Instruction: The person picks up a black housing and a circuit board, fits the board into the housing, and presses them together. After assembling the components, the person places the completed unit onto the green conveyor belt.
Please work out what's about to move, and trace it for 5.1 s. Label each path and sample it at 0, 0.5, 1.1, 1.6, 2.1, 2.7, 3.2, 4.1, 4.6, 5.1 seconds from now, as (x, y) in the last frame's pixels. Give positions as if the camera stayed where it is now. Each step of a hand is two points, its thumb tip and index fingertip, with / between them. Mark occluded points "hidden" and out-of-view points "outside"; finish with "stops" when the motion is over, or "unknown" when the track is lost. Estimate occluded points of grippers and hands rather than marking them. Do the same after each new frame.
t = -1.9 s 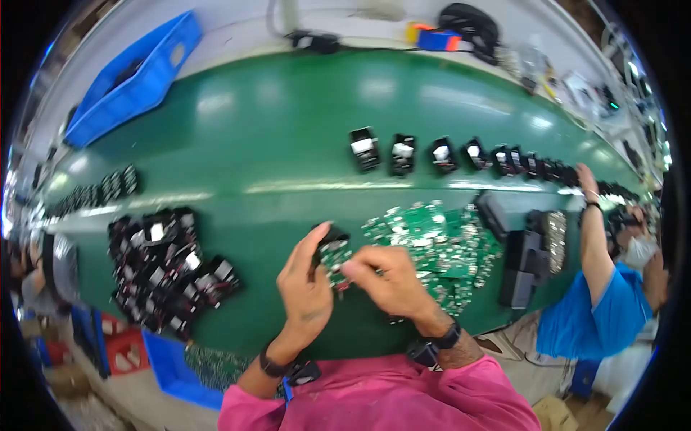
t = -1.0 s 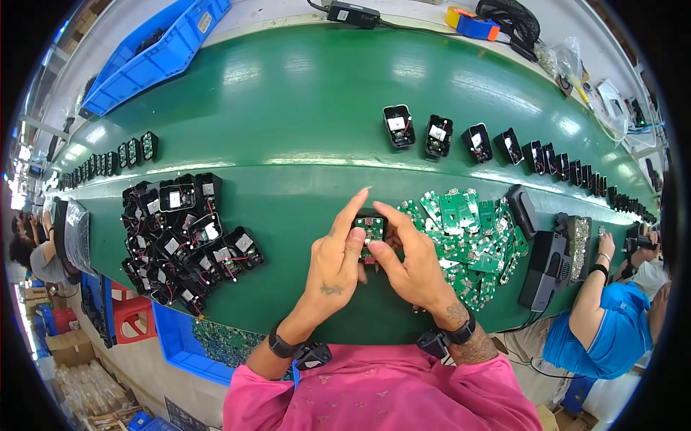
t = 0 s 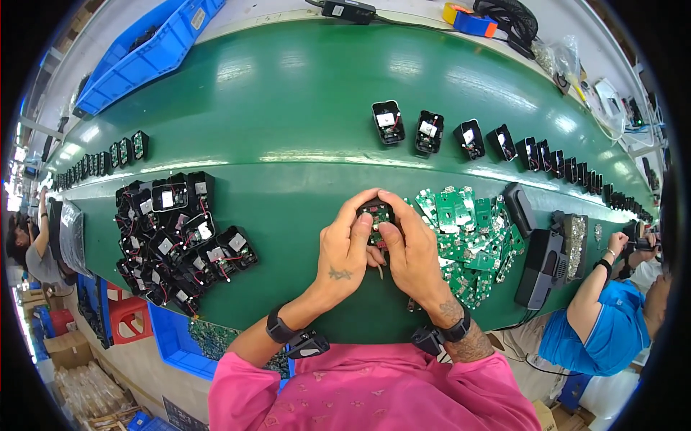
black housing: (376, 220) (379, 228) (327, 123) (308, 102) stops
green circuit board: (377, 223) (379, 230) (327, 123) (308, 101) stops
black housing: (389, 122) (389, 122) (389, 122) (386, 123) (391, 169) (403, 183) (407, 193) (410, 193) (408, 201) (406, 203)
green circuit board: hidden hidden hidden (406, 215) (438, 208) (416, 204) (412, 205) (415, 204) (409, 211) (408, 214)
left hand: (367, 214)/(372, 195) (370, 222)/(377, 197) (308, 108)/(315, 96) (389, 147)/(376, 96) (391, 191)/(398, 180) (391, 213)/(407, 199) (401, 220)/(395, 171) (393, 219)/(396, 168) (386, 225)/(398, 175) (389, 230)/(404, 186)
right hand: (387, 226)/(383, 195) (384, 229)/(382, 202) (449, 199)/(453, 178) (398, 226)/(399, 202) (437, 209)/(431, 181) (412, 213)/(414, 190) (415, 213)/(423, 187) (415, 220)/(419, 218) (411, 227)/(415, 225) (406, 229)/(409, 229)

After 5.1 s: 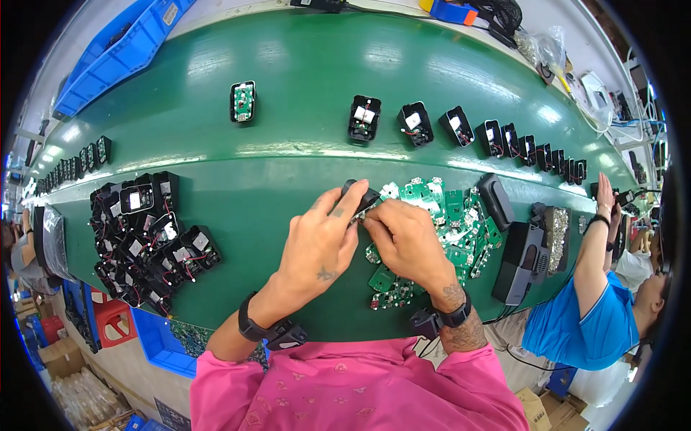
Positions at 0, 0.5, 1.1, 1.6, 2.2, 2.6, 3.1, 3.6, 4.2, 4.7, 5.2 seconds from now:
black housing: (362, 198) (359, 196) (364, 192) (375, 196) (367, 206) (335, 159) (295, 131) (252, 103) stops
green circuit board: (366, 209) (370, 205) (363, 220) (377, 205) (367, 212) (337, 160) (295, 130) (252, 101) stops
black housing: (364, 119) (364, 119) (364, 119) (364, 119) (364, 119) (364, 119) (364, 119) (349, 155) (364, 188) (357, 189) (359, 181)
green circuit board: hidden hidden hidden hidden hidden hidden hidden (406, 200) (398, 181) (372, 182) (354, 195)
left hand: (351, 225)/(364, 179) (356, 227)/(360, 173) (348, 214)/(364, 173) (360, 207)/(366, 169) (356, 199)/(355, 182) (316, 141)/(319, 129) (299, 111)/(285, 72) (366, 181)/(357, 125) (367, 196)/(367, 201) (357, 189)/(361, 198) (360, 199)/(354, 156)
right hand: (369, 224)/(372, 223) (381, 205)/(384, 209) (371, 217)/(374, 231) (377, 206)/(386, 220) (370, 203)/(370, 175) (384, 181)/(386, 161) (376, 255)/(370, 236) (423, 176)/(398, 172) (413, 176)/(400, 179) (383, 201)/(384, 184) (376, 213)/(368, 194)

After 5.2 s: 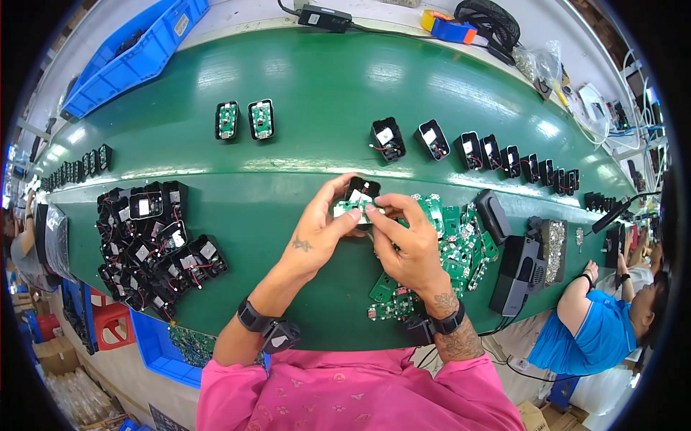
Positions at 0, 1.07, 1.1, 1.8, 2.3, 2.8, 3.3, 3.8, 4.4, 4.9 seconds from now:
black housing: (362, 196) (371, 202) (371, 200) (377, 198) (383, 202) (378, 202) (365, 200) (365, 202) (376, 211) (386, 212)
green circuit board: (356, 210) (373, 216) (373, 214) (379, 216) (384, 218) (380, 217) (361, 219) (371, 220) (376, 231) (385, 228)
left hand: (362, 214)/(356, 173) (366, 218)/(359, 175) (364, 216)/(357, 173) (363, 220)/(354, 172) (364, 224)/(373, 182) (363, 224)/(364, 184) (364, 230)/(352, 176) (361, 229)/(351, 181) (357, 225)/(365, 193) (360, 229)/(378, 187)
right hand: (377, 227)/(369, 210) (387, 218)/(393, 214) (384, 221)/(390, 217) (377, 234)/(382, 233) (378, 235)/(383, 236) (372, 234)/(381, 238) (376, 217)/(383, 214) (370, 225)/(367, 221) (375, 224)/(380, 242) (387, 222)/(396, 237)

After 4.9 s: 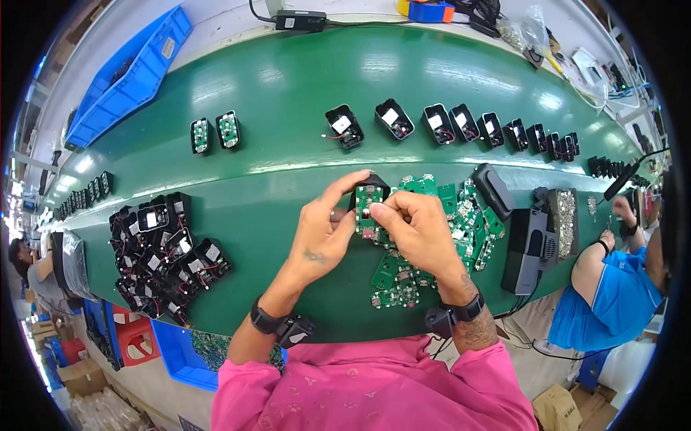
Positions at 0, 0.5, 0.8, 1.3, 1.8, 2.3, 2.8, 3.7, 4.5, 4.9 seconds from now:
black housing: (369, 195) (359, 201) (358, 200) (360, 202) (372, 224) (391, 263) (268, 123) (234, 126) stops
green circuit board: (369, 211) (359, 206) (358, 205) (360, 206) (322, 170) (292, 143) (270, 123) (234, 125) stops
black housing: (344, 126) (344, 126) (344, 126) (344, 126) (344, 126) (344, 126) (344, 126) (332, 165) (344, 186) (330, 181)
left hand: (350, 217)/(362, 172) (356, 194)/(355, 180) (352, 191)/(350, 177) (350, 197)/(349, 184) (361, 220)/(360, 212) (369, 253)/(375, 243) (262, 115)/(261, 107) (361, 187)/(343, 130) (366, 198)/(369, 200) (347, 189)/(353, 186)
right hand: (375, 207)/(388, 221) (371, 205)/(372, 175) (371, 205)/(368, 172) (370, 204)/(365, 177) (370, 229)/(374, 203) (372, 249)/(380, 242) (427, 178)/(425, 164) (378, 220)/(376, 196) (385, 196)/(385, 177) (392, 195)/(386, 173)

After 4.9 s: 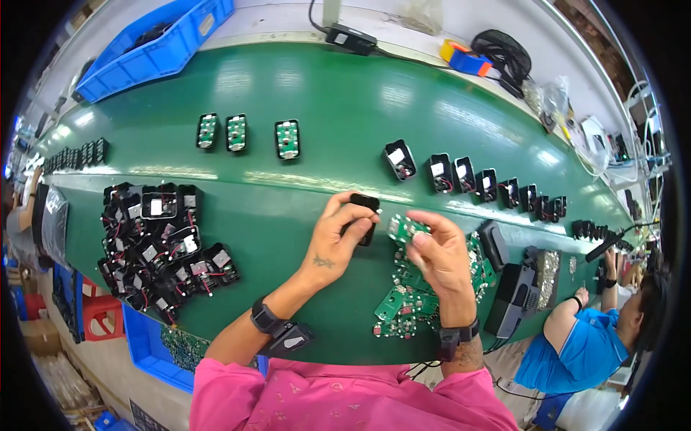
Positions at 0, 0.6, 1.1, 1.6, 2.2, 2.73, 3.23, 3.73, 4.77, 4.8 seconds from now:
black housing: (364, 217) (387, 215) (394, 232) (388, 214) (392, 220) (386, 221) (382, 221) (387, 228) (379, 225) (378, 225)
green circuit board: (407, 231) (388, 227) (386, 236) (387, 230) (389, 233) (395, 231) (387, 232) (385, 250) (376, 230) (377, 230)
left hand: (368, 223)/(373, 221) (381, 239)/(379, 196) (386, 245)/(385, 206) (371, 237)/(380, 200) (374, 240)/(389, 207) (372, 245)/(390, 215) (376, 245)/(379, 199) (376, 244)/(389, 207) (371, 219)/(370, 203) (370, 219)/(370, 204)
right hand: (411, 237)/(406, 216) (391, 239)/(393, 220) (387, 243)/(383, 232) (387, 244)/(389, 245) (388, 249)/(391, 249) (386, 246)/(389, 246) (399, 232)/(400, 232) (392, 240)/(392, 254) (382, 236)/(391, 237) (383, 235)/(392, 230)

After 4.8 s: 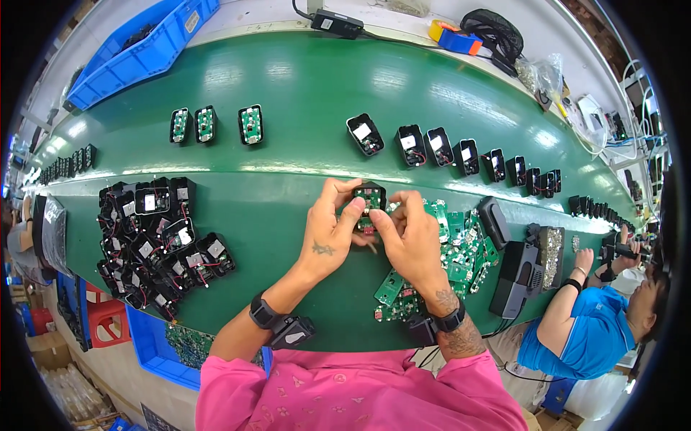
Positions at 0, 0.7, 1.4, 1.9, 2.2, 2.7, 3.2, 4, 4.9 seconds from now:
black housing: (369, 204) (376, 213) (418, 240) (364, 195) (312, 148) (300, 116) stops
green circuit board: (368, 209) (376, 223) (341, 181) (323, 159) (314, 148) (301, 115) stops
black housing: (365, 135) (365, 135) (365, 135) (365, 135) (365, 135) (365, 135) (373, 178) (369, 181) (391, 202)
green circuit board: hidden hidden hidden hidden (381, 235) (392, 216) (400, 208) (377, 203) (384, 214)
left hand: (361, 199)/(361, 184) (367, 216)/(364, 195) (375, 228)/(380, 211) (338, 185)/(359, 189) (297, 135)/(295, 135) (349, 146)/(326, 99) (370, 200)/(385, 169) (372, 217)/(383, 183) (385, 221)/(382, 178)
right hand: (377, 214)/(385, 209) (379, 215)/(379, 194) (381, 233)/(394, 212) (372, 232)/(372, 185) (400, 209)/(402, 182) (387, 225)/(389, 197) (411, 210)/(410, 181) (384, 216)/(384, 190) (386, 215)/(387, 200)

